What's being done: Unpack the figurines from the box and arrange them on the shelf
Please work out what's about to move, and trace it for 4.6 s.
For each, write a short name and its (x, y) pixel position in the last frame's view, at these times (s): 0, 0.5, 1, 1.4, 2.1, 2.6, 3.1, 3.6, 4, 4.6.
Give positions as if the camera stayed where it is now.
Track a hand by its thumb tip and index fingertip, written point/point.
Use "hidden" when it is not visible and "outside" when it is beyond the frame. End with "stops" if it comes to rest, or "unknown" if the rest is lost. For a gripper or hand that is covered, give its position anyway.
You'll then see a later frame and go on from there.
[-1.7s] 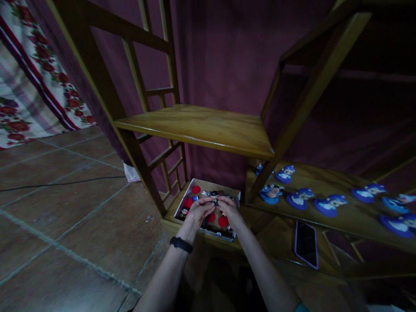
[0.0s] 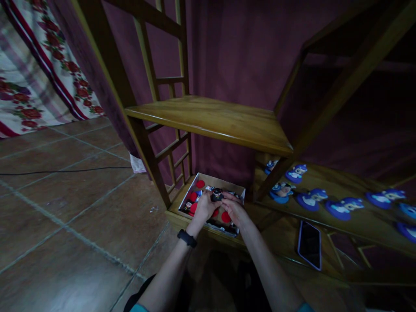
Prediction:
small black-haired figurine with dark base: (216, 196) (217, 196) (217, 196) (218, 195) (216, 195) (218, 202) (223, 229) (224, 258) (225, 259) (230, 253)
left hand: (221, 203)/(218, 198) (222, 204)/(219, 194) (221, 202)/(218, 189) (221, 203)/(218, 189) (221, 203)/(220, 198) (224, 211)/(220, 204) (229, 244)/(222, 230) (229, 273)/(225, 254) (227, 272)/(225, 254) (227, 268)/(227, 248)
right hand: (223, 200)/(223, 194) (223, 200)/(224, 194) (222, 199)/(223, 196) (222, 200)/(223, 196) (223, 200)/(222, 194) (224, 208)/(224, 202) (233, 243)/(231, 232) (232, 277)/(231, 257) (234, 280)/(232, 258) (233, 268)/(234, 255)

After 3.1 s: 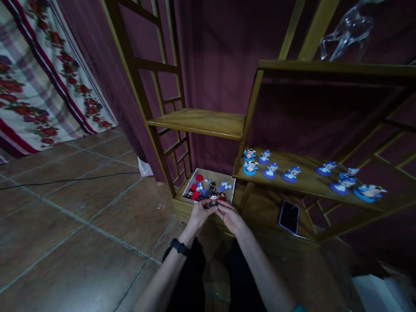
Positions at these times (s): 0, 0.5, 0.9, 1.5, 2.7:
small black-haired figurine with dark base: (213, 200) (214, 218) (216, 219) (220, 217) (221, 218)
left hand: (217, 208)/(214, 203) (218, 227)/(216, 218) (218, 229)/(216, 218) stops
right hand: (220, 208)/(219, 202) (219, 227)/(219, 217) stops

